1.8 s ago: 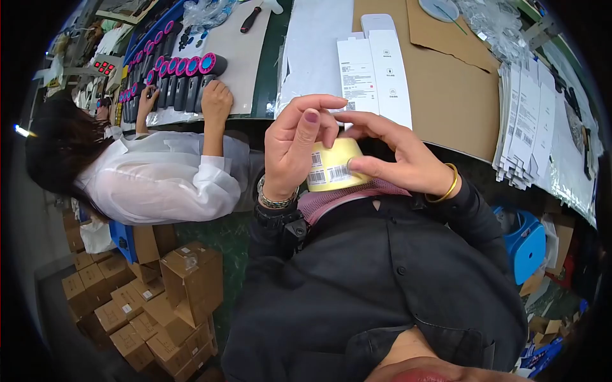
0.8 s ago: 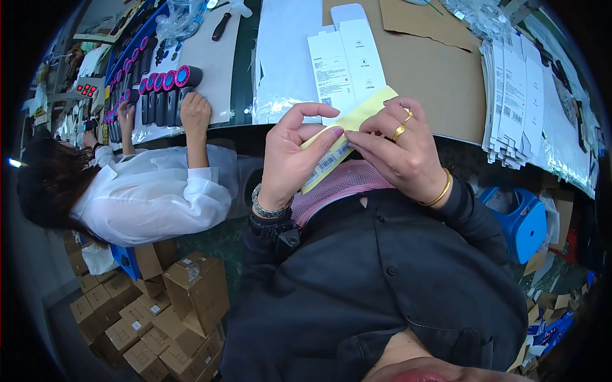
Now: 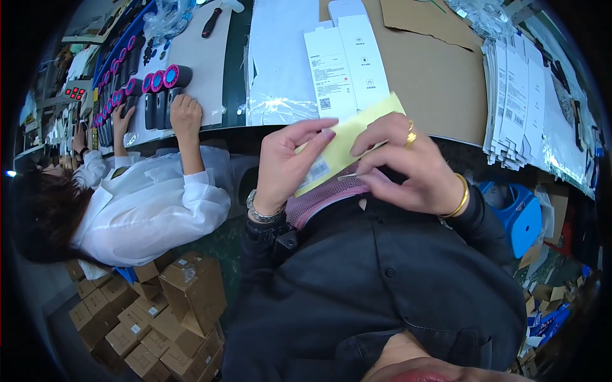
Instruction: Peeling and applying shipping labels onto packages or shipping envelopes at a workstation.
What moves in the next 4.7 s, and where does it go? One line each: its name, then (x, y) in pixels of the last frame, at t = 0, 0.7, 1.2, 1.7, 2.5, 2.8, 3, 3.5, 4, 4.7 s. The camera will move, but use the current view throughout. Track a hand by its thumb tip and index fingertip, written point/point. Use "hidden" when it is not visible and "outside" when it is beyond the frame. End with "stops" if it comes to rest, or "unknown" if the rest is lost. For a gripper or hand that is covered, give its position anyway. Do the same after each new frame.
yellow label backing strip: (342, 143) (332, 153) (341, 157) hidden hidden hidden hidden hidden hidden (348, 156)
flat white carton: (344, 61) (344, 69) (349, 69) (353, 71) (356, 68) stops
small barcode label: (347, 177) (380, 81) (388, 90) (390, 94) (364, 108) stops
left hand: (330, 135)/(333, 129) (332, 117)/(313, 94) (344, 117)/(323, 93) (350, 123)/(332, 97) (360, 140)/(354, 121) stops
right hand: (370, 169)/(368, 162) (390, 83)/(389, 77) (399, 94)/(398, 89) (398, 98)/(396, 93) (370, 105)/(375, 100) stops

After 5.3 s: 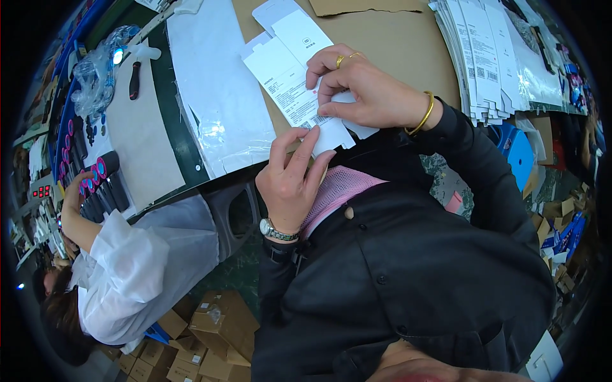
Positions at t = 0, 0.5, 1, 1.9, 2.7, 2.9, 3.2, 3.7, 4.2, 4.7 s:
yellow label backing strip: (323, 176) (323, 174) (322, 173) (293, 169) (341, 201) (339, 199) (345, 172) (354, 127) (349, 120) (347, 154)
flat white carton: (300, 76) (300, 75) (301, 77) (341, 37) (487, 54) stops
small barcode label: (318, 120) (318, 120) (318, 116) (347, 89) (486, 77) stops
small barcode label: hidden hidden hidden hidden hidden (315, 218) (334, 188) (339, 176) stops
left hand: (329, 153)/(317, 130) (328, 153)/(316, 131) (325, 152)/(311, 133) (278, 142)/(266, 125) (324, 162)/(333, 148) (300, 152)/(304, 135) (316, 158)/(316, 144) (322, 151)/(316, 118) (320, 144)/(314, 114) (311, 141)/(310, 119)
right hand: (323, 112)/(332, 106) (323, 114)/(329, 104) (314, 109)/(301, 74) (398, 79)/(400, 49) (359, 172)/(346, 129) (352, 185)/(326, 152) (358, 144)/(349, 121) (345, 160)/(339, 147) (342, 150)/(337, 141) (343, 165)/(336, 162)

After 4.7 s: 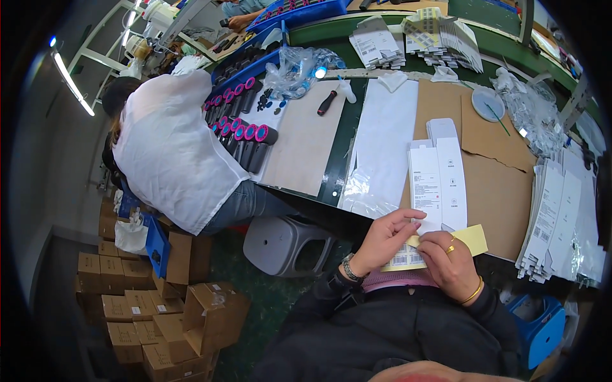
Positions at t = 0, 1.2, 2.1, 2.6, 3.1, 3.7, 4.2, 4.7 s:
yellow label backing strip: (430, 248) (409, 250) stops
small barcode label: (417, 258) (431, 216) stops
right hand: (424, 253)/(423, 247) (437, 215)/(439, 211) (435, 216)/(438, 214) unknown

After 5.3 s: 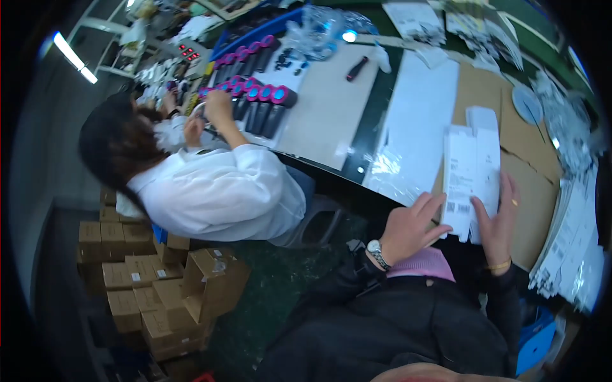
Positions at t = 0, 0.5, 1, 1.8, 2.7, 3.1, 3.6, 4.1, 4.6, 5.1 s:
yellow label backing strip: (432, 245) (434, 246) (418, 244) (447, 248) (438, 235) (440, 229) (441, 232) (435, 229) (429, 243) (434, 242)
flat white carton: (471, 177) (477, 179) (571, 226) (569, 231) stops
small barcode label: (463, 208) (464, 213) (554, 242) (556, 247) stops
small barcode label: hidden hidden hidden (447, 255) (451, 243) (449, 242) (448, 242) (447, 248) (465, 210) (453, 211)
left hand: (444, 228)/(444, 200) (443, 231)/(443, 201) (426, 222)/(433, 206) (428, 223)/(432, 209) (428, 219)/(421, 215) (434, 226)/(431, 204) (439, 225)/(442, 208) (435, 222)/(436, 212) (433, 244)/(436, 238) (435, 238)/(440, 231)
right hand: (479, 199)/(497, 175) (494, 219)/(499, 203) (572, 262)/(582, 255) (459, 248)/(463, 221) (458, 248)/(465, 235) (457, 248)/(463, 240) (458, 250)/(461, 243) (451, 254)/(456, 249) (473, 210)/(476, 207) (461, 211)/(463, 209)

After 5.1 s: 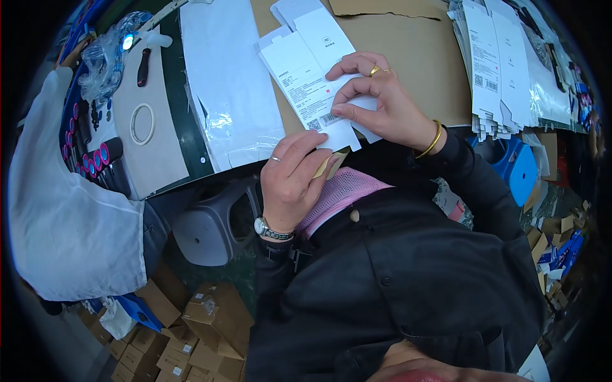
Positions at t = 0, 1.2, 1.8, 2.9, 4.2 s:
yellow label backing strip: (330, 165) hidden (331, 166) (332, 165) (343, 163)
flat white carton: (313, 75) (313, 74) (314, 74) (314, 73) (374, 37)
small barcode label: (330, 118) (330, 119) hidden (328, 119) (379, 88)

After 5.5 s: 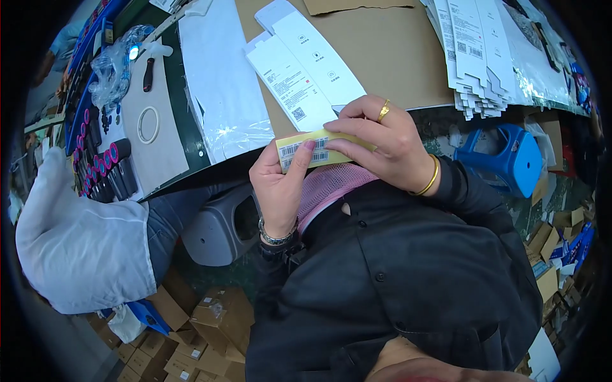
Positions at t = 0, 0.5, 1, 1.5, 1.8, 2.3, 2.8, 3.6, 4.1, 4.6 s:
yellow label backing strip: (320, 149) (309, 147) (310, 143) (323, 132) (326, 141) (338, 145) (345, 139) (347, 136) hidden hidden
flat white carton: (300, 69) (300, 69) (300, 69) (300, 69) (300, 69) (287, 70) stops
small barcode label: (322, 142) (313, 139) (315, 136) (315, 133) (325, 128) (326, 93) (321, 108) stops
left hand: (307, 143)/(306, 131) (291, 135)/(298, 130) (289, 134)/(295, 129) (297, 129)/(305, 126) (297, 135)/(301, 132) (311, 149)/(310, 143) (316, 151)/(312, 150) (315, 149)/(311, 148) unknown
right hand: (337, 144)/(332, 127) (333, 145)/(326, 134) (331, 137)/(331, 127) (333, 139)/(332, 132) (338, 128)/(337, 119) (342, 88)/(341, 81) (327, 99)/(331, 95) (325, 101)/(332, 97) stops

